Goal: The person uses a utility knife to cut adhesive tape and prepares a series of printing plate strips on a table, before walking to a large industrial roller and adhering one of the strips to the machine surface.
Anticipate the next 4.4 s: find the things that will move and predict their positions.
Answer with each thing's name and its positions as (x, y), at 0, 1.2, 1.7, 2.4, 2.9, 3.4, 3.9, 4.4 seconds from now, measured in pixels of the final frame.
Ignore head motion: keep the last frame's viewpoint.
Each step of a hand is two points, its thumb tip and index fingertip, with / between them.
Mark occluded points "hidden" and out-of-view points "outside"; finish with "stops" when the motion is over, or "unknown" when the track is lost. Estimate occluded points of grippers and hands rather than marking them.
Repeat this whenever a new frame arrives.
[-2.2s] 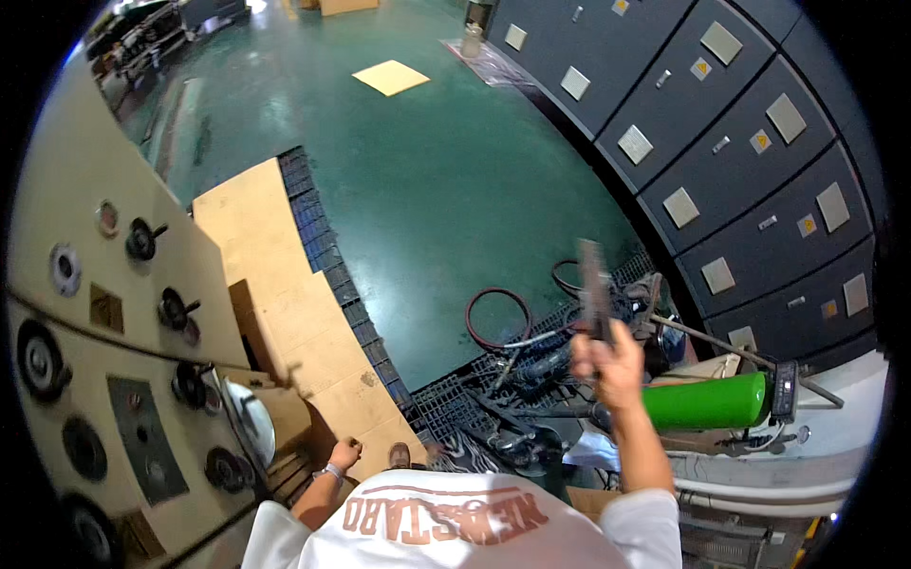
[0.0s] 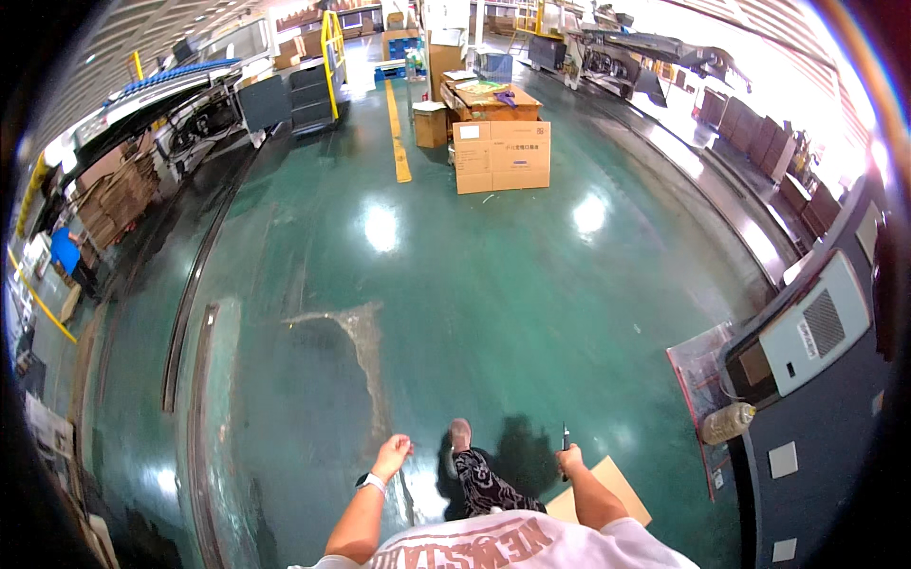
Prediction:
black and silver utility knife: (565, 450) (474, 152) (470, 119) (485, 126) (490, 131) (500, 132) (481, 126) (483, 123)
left hand: (408, 442)/(410, 442) (372, 201)/(370, 204) (391, 147)/(389, 149) (450, 111)/(451, 112) (453, 116)/(453, 117) (455, 116)/(453, 116) (456, 114)/(455, 114) (454, 108)/(454, 109)
right hand: (554, 449)/(562, 446) (472, 150)/(474, 153) (473, 118)/(473, 120) (479, 125)/(480, 127) (487, 131)/(487, 132) (497, 133)/(499, 135) (477, 126)/(479, 126) (479, 124)/(480, 124)

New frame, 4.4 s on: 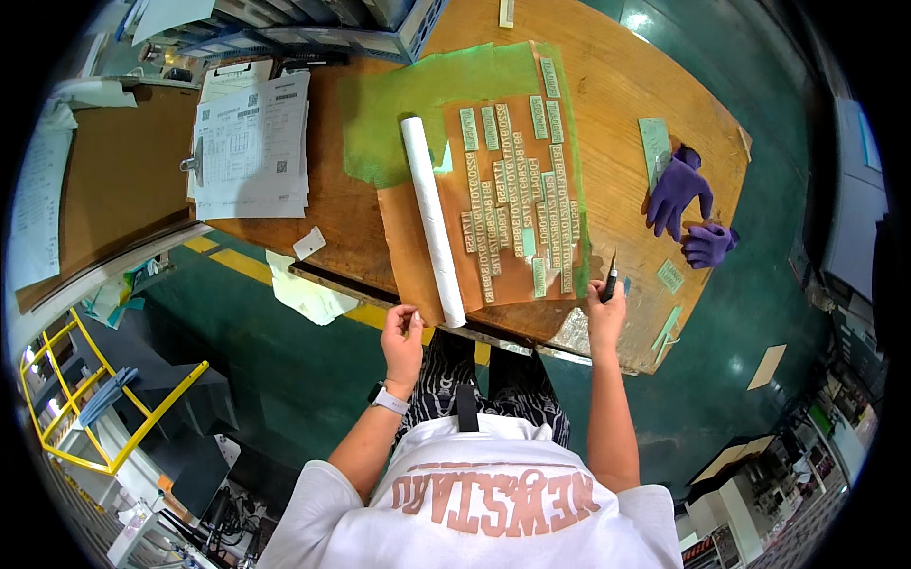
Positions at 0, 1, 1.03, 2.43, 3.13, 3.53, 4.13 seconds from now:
black and silver utility knife: (609, 283) (627, 270) (626, 271) (622, 265) (621, 265) (622, 264) (634, 282)
left hand: (417, 314)/(415, 310) (458, 292)/(463, 272) (459, 290)/(463, 271) (464, 220)/(469, 214) stops
right hand: (591, 287)/(599, 289) (602, 277)/(610, 284) (603, 276)/(610, 284) (602, 268)/(609, 275) (600, 267)/(608, 273) (602, 266)/(609, 272) (612, 283)/(618, 288)

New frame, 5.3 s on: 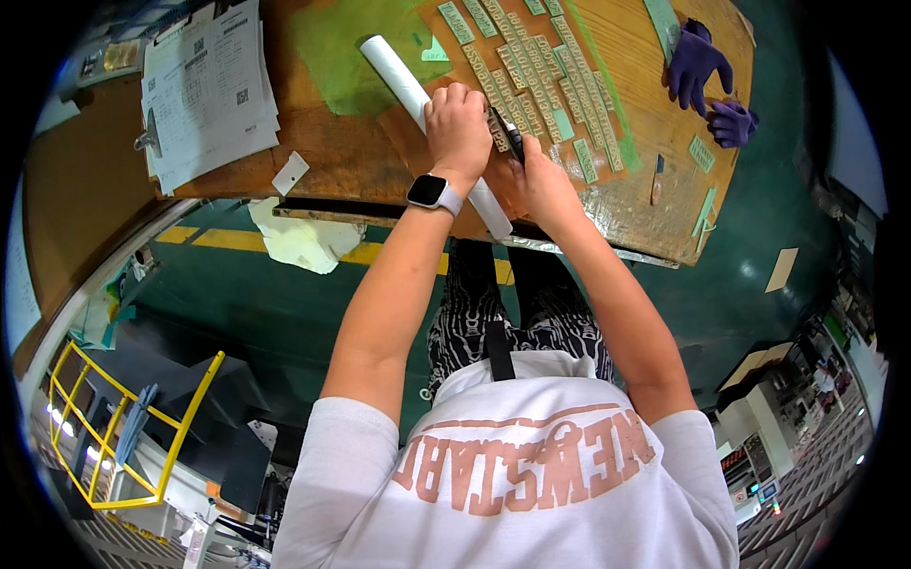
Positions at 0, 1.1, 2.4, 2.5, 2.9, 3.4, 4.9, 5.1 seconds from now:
black and silver utility knife: (512, 139) (505, 129) (516, 150) (517, 153) (525, 170) (525, 138) (509, 129) (509, 129)
left hand: (482, 114)/(481, 107) (480, 107)/(481, 102) (485, 107)/(482, 100) (485, 106)/(482, 100) (481, 102)/(484, 101) (478, 100)/(482, 97) (482, 107)/(483, 82) (481, 107)/(483, 82)
right hand: (514, 163)/(524, 149) (517, 161)/(525, 145) (528, 176)/(536, 166) (530, 178)/(537, 167) (534, 194)/(543, 184) (528, 165)/(542, 157) (517, 161)/(527, 147) (516, 163)/(528, 149)

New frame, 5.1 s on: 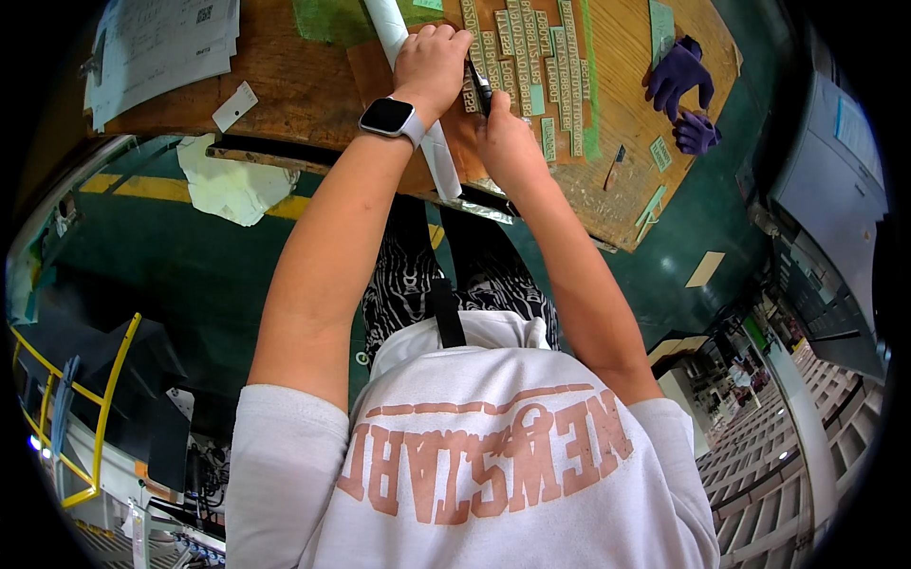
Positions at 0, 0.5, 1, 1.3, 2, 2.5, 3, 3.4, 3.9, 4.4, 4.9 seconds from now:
black and silver utility knife: (483, 91) (481, 90) (486, 111) (489, 123) (501, 94) (485, 89) (486, 93) (487, 108) (494, 142) (603, 159) (599, 161)
brown and green sheet with printing plate strips: (507, 63) (507, 63) (507, 63) (507, 63) (507, 63) (507, 63) (507, 63) (507, 63) (507, 63) (505, 64) (545, 70)
white paper roll: (414, 88) (414, 88) (414, 88) (414, 88) (414, 88) (414, 88) (414, 88) (414, 88) (414, 88) (463, 135) (552, 161)
left hand: (457, 64)/(466, 39) (461, 50)/(466, 43) (461, 57)/(467, 39) (463, 48)/(468, 44) (460, 48)/(467, 37) (459, 55)/(468, 39) (460, 47)/(468, 40) (463, 48)/(470, 41) (461, 47)/(469, 34) (485, 89)/(478, 75) (508, 112)/(502, 101)
right hand: (483, 126)/(497, 115) (483, 119)/(497, 112) (490, 136)/(501, 134) (492, 146)/(507, 141) (502, 121)/(515, 116) (481, 111)/(498, 110) (483, 114)/(499, 111) (489, 132)/(503, 128) (495, 161)/(512, 156) (603, 152)/(598, 153) (590, 161)/(589, 155)

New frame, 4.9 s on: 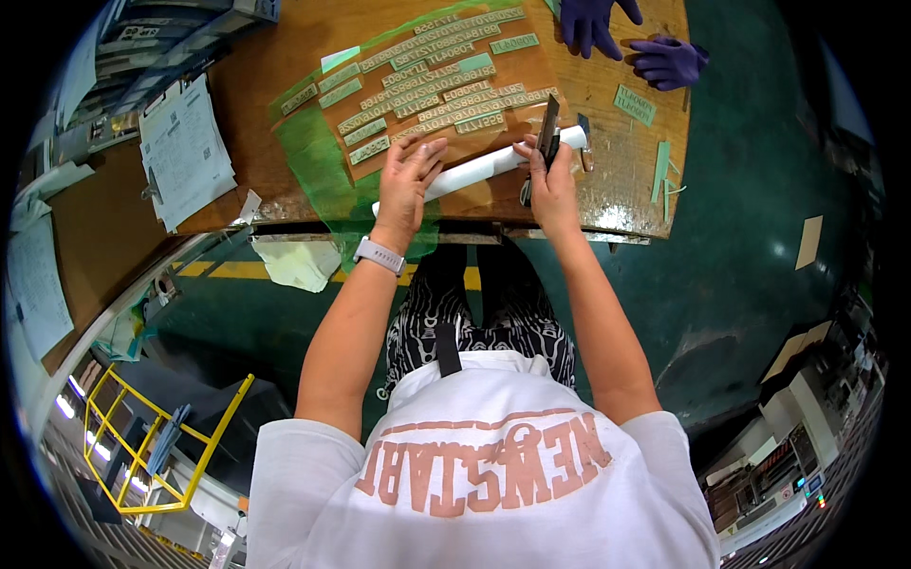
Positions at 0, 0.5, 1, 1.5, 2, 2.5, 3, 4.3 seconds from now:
black and silver utility knife: (547, 145) (535, 156) (509, 141) (505, 144) (510, 159) (483, 168) (460, 157) (481, 148)
brown and green sheet with printing plate strips: (427, 92) (422, 113) stops
left hand: (421, 144)/(423, 136) (462, 126)/(473, 108) (482, 121)/(499, 104) (489, 115)/(505, 99) (493, 114)/(508, 97) (472, 105)/(499, 101) (452, 123)/(477, 124) (456, 136)/(474, 121)
right hand: (533, 150)/(537, 144) (532, 168)/(539, 159) (525, 160)/(541, 160) (527, 162)/(542, 161) (530, 169)/(544, 168) (509, 185)/(525, 181) (487, 176)/(504, 174) (534, 156)/(528, 147)

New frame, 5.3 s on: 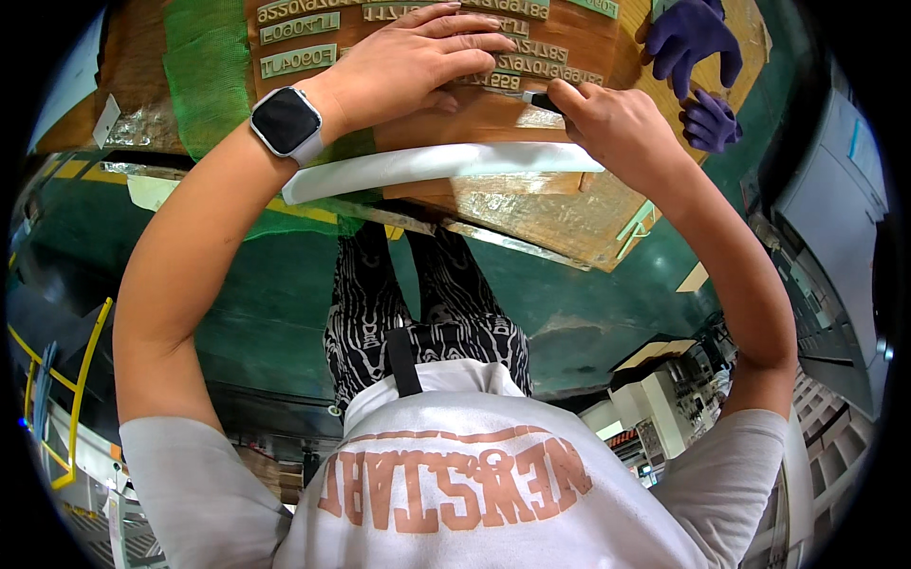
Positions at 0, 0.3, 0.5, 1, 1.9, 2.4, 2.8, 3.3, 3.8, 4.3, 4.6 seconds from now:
black and silver utility knife: (545, 101) (570, 105) (579, 109) (664, 135) (695, 142) stops
brown and green sheet with printing plate strips: (420, 38) (420, 38) (420, 38) (420, 38) (446, 37) (456, 64) (443, 65) (431, 65) (425, 60) (411, 54) (413, 54)
small numbered printing plate strip: (490, 80) (490, 80) (490, 80) (490, 80) (490, 80) (464, 121) (433, 122) (422, 123) (417, 127) (402, 112) (355, 84)
left hand: (449, 96)/(499, 63) (442, 96)/(492, 62) (445, 97)/(492, 66) (500, 109)/(516, 95) (546, 105)/(551, 100) (522, 169)/(514, 143) (509, 173)/(499, 146) (489, 165)/(489, 148) (499, 165)/(493, 144) (482, 131)/(476, 117) (402, 72)/(413, 74)
right hand: (572, 115)/(568, 99) (596, 122)/(591, 103) (608, 128)/(606, 109) (623, 127)/(632, 127) (610, 111)/(615, 108) (593, 180)/(581, 138) (569, 188)/(560, 139) (555, 180)/(548, 140) (558, 183)/(549, 135) (544, 173)/(539, 133) (547, 174)/(541, 132)

